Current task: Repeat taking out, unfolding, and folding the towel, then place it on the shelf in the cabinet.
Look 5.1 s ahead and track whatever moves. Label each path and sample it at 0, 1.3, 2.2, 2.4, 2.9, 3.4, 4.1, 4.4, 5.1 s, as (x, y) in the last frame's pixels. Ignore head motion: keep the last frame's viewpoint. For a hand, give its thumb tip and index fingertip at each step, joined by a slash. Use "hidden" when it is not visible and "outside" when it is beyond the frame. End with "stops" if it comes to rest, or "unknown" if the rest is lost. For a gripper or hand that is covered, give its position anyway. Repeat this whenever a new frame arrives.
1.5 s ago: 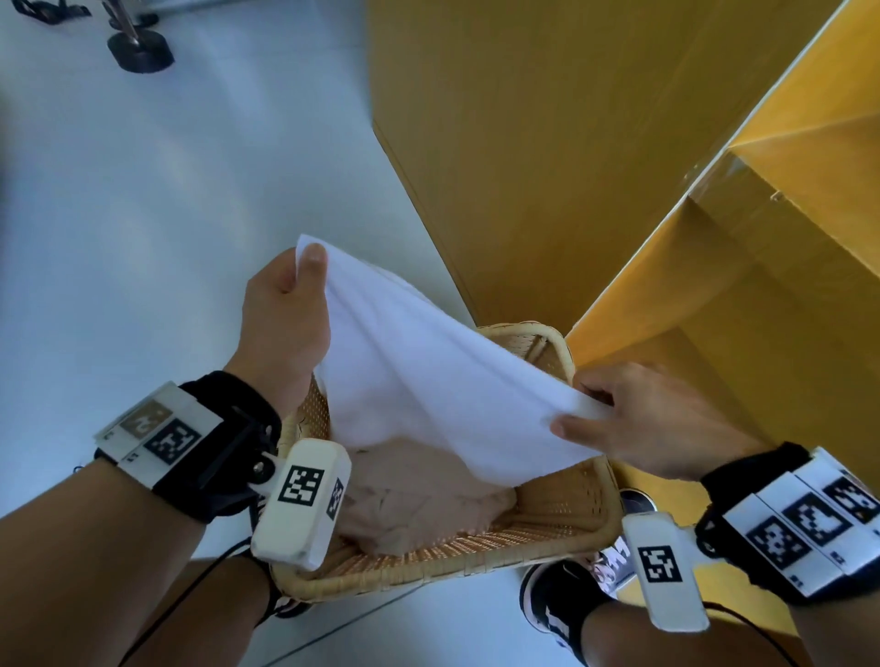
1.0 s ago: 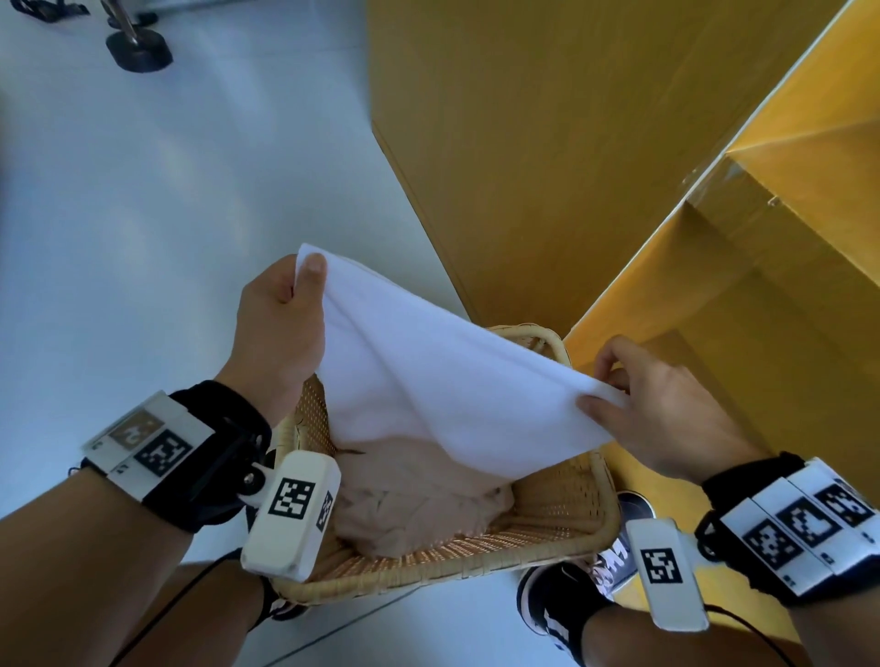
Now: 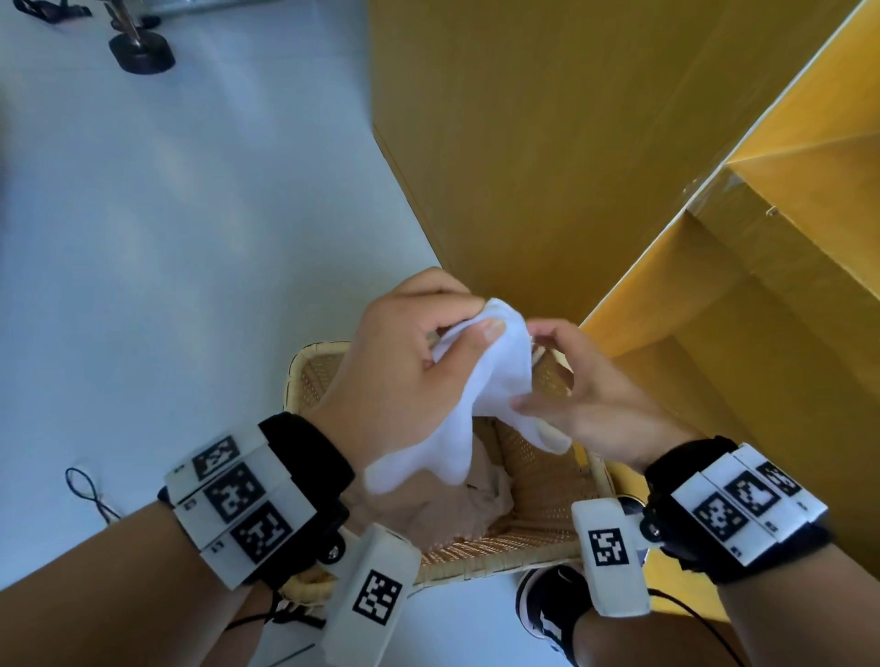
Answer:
white towel: (481, 385) (544, 398) (565, 373) (572, 385) (610, 362) (628, 426) (764, 530) outside hidden
left hand: (481, 315)/(459, 359) (520, 376)/(529, 369) (553, 457)/(461, 459) (552, 501)/(515, 478) (498, 507)/(477, 470) (429, 467)/(378, 483) (366, 313)/(362, 332) (326, 69)/(329, 6) unknown
right hand: (508, 398)/(511, 337) (577, 294)/(554, 312) (640, 235)/(611, 252) (673, 228)/(640, 246) (796, 194)/(769, 203) outside outside unknown

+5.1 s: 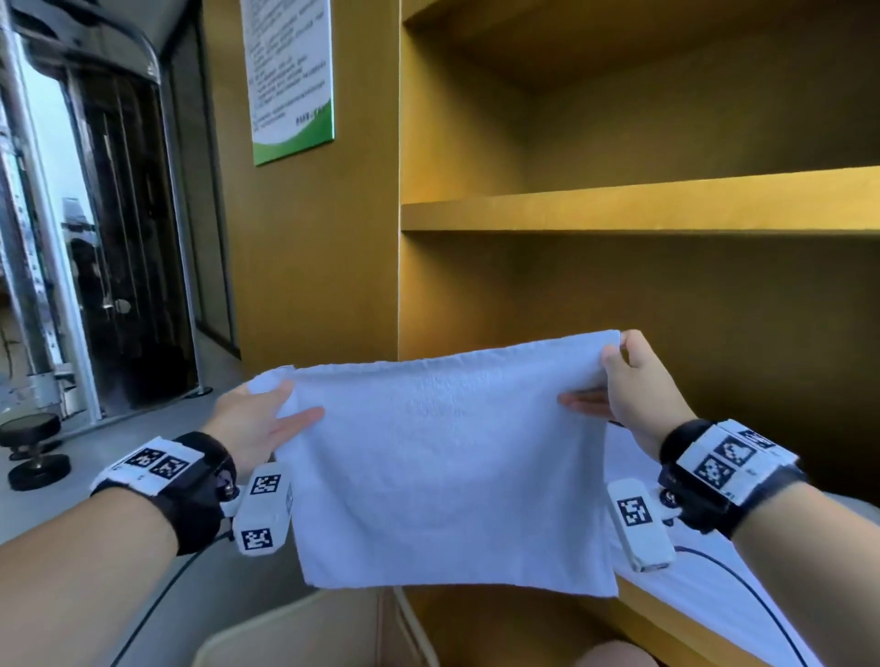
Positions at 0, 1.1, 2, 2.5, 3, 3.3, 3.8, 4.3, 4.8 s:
white towel: (451, 468) (622, 400) (704, 394) (683, 401) (671, 445) (665, 481) (655, 515) (665, 498) (656, 498)
left hand: (291, 382)/(287, 377) (484, 275)/(490, 270) (575, 287)/(578, 278) (539, 311)/(538, 302) (524, 360)/(525, 363) (528, 395)/(524, 389) (542, 427)/(541, 434) (561, 404)/(555, 406) (552, 415)/(545, 429)
right hand: (613, 342)/(596, 351) (875, 273)/(861, 305) outside outside outside outside outside/(874, 550) (874, 492)/(864, 502) (857, 502)/(851, 514)

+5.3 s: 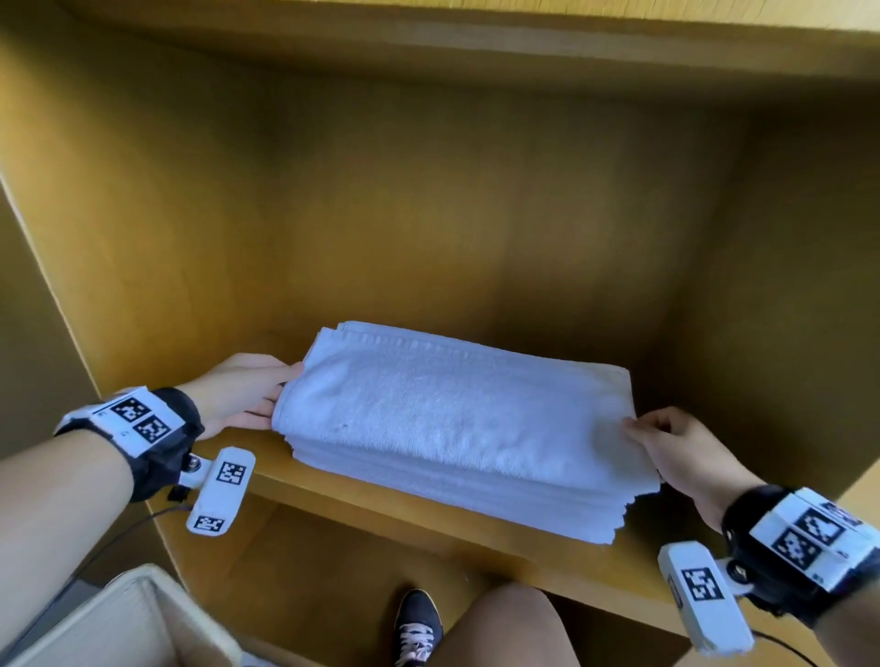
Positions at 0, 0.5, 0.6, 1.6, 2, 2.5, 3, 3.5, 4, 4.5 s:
white towel: (465, 410) (470, 417) (468, 418) (479, 380) (487, 388) (482, 384) (478, 377) (472, 386) (475, 385) (474, 397)
left hand: (314, 363)/(309, 381) (293, 448)/(280, 419) (289, 450)/(282, 426) (273, 304)/(275, 311) (267, 262)/(261, 300) (309, 279)/(301, 300) (342, 291)/(330, 299) (340, 322)/(336, 334) (339, 333)/(322, 334) (335, 350)/(329, 362)
right hand: (623, 414)/(630, 426) (608, 510)/(639, 453) (614, 516)/(635, 463) (690, 362)/(697, 355) (707, 318)/(707, 343) (643, 328)/(641, 342) (614, 342)/(610, 351) (612, 380)/(607, 387) (618, 392)/(607, 398) (620, 406)/(613, 408)

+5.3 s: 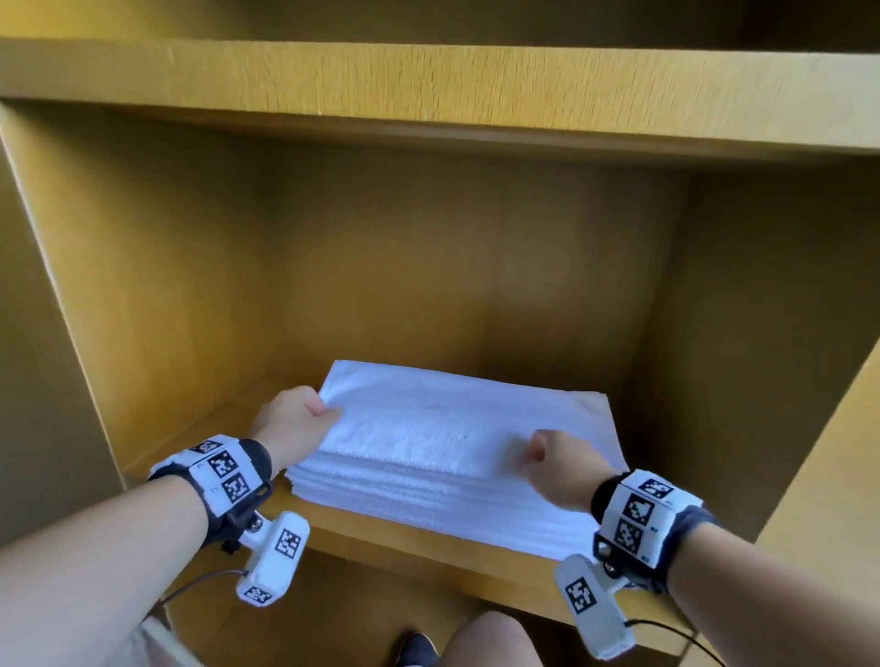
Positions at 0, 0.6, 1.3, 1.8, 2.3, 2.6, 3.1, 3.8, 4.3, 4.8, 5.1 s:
left hand: (337, 407)/(318, 428) (350, 419)/(314, 429) (373, 391)/(353, 393) (375, 392)/(353, 393) (378, 395)/(348, 385) (367, 411)/(345, 416) (292, 468)/(262, 490) (88, 606)/(60, 647) outside outside outside
right hand: (523, 460)/(531, 467) (563, 466)/(592, 483) (409, 393)/(417, 401) (475, 397)/(498, 401) (522, 405)/(555, 406) (520, 414)/(554, 403) (402, 481)/(432, 476) (204, 561)/(244, 558) outside outside outside

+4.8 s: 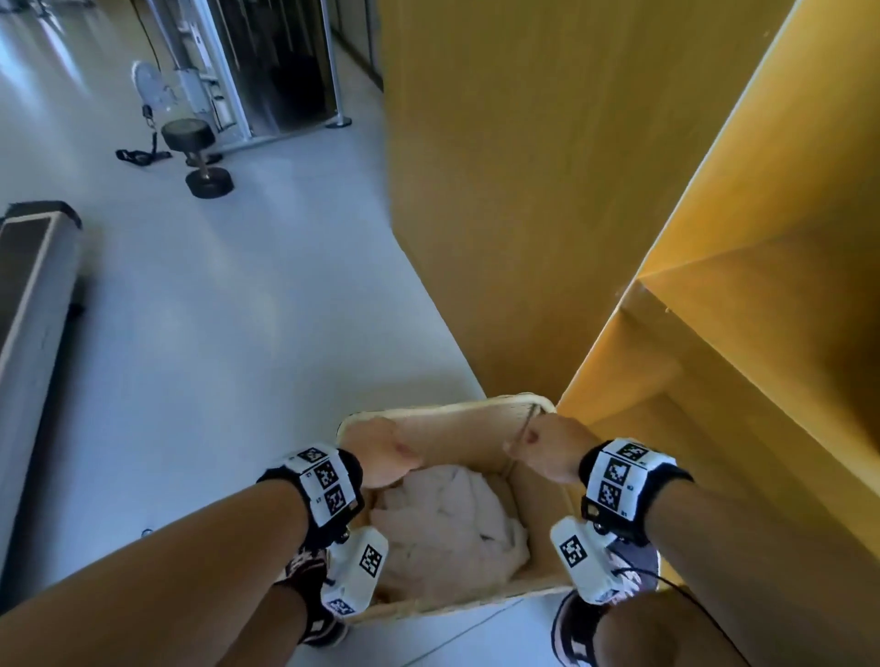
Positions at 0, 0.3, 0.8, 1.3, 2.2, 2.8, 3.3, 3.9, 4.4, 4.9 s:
white towel: (447, 529) (447, 529) (447, 529) (437, 516) (449, 497) (495, 453) (505, 410) (501, 413) (490, 414) (499, 416)
left hand: (417, 455)/(399, 468) (416, 471)/(405, 478) (423, 517)/(411, 507) (419, 504)/(411, 506) (436, 475)/(440, 480) (479, 462)/(466, 461) (463, 416)/(451, 434) (465, 368)/(483, 367) (466, 362)/(487, 364) (486, 388)/(483, 397)
right hand: (501, 439)/(534, 448) (472, 457)/(496, 464) (440, 520)/(453, 514) (438, 528)/(443, 511) (483, 455)/(487, 469) (517, 383)/(513, 399) (547, 340)/(536, 346) (511, 381)/(528, 379) (483, 413)/(492, 419) (509, 382)/(503, 385)

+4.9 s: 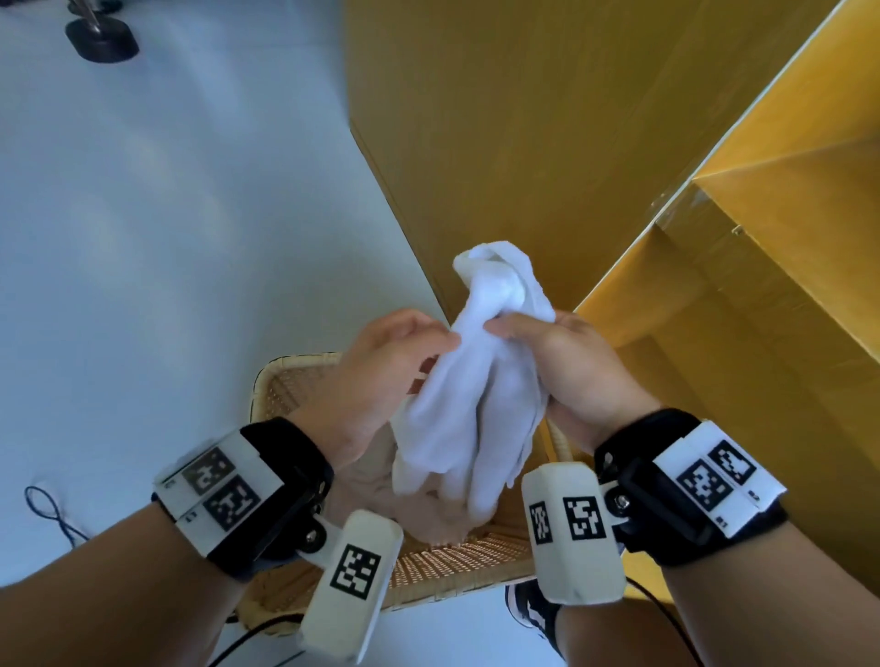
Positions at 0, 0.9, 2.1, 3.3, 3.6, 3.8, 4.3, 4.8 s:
white towel: (474, 385) (491, 384) (483, 410) (477, 399) (492, 362) (501, 344) (493, 370) (466, 380)
left hand: (456, 338)/(451, 349) (444, 317)/(463, 321) (455, 343)/(460, 328) (421, 289)/(402, 341) (473, 342)/(464, 336) (522, 386)/(475, 352) (473, 358)/(458, 339) (459, 332)/(437, 319)
right hand: (491, 329)/(480, 331) (509, 329)/(503, 321) (493, 332)/(495, 356) (542, 302)/(542, 292) (562, 284)/(570, 275) (569, 276)/(590, 281) (570, 274)/(579, 267) (569, 345)/(543, 345)

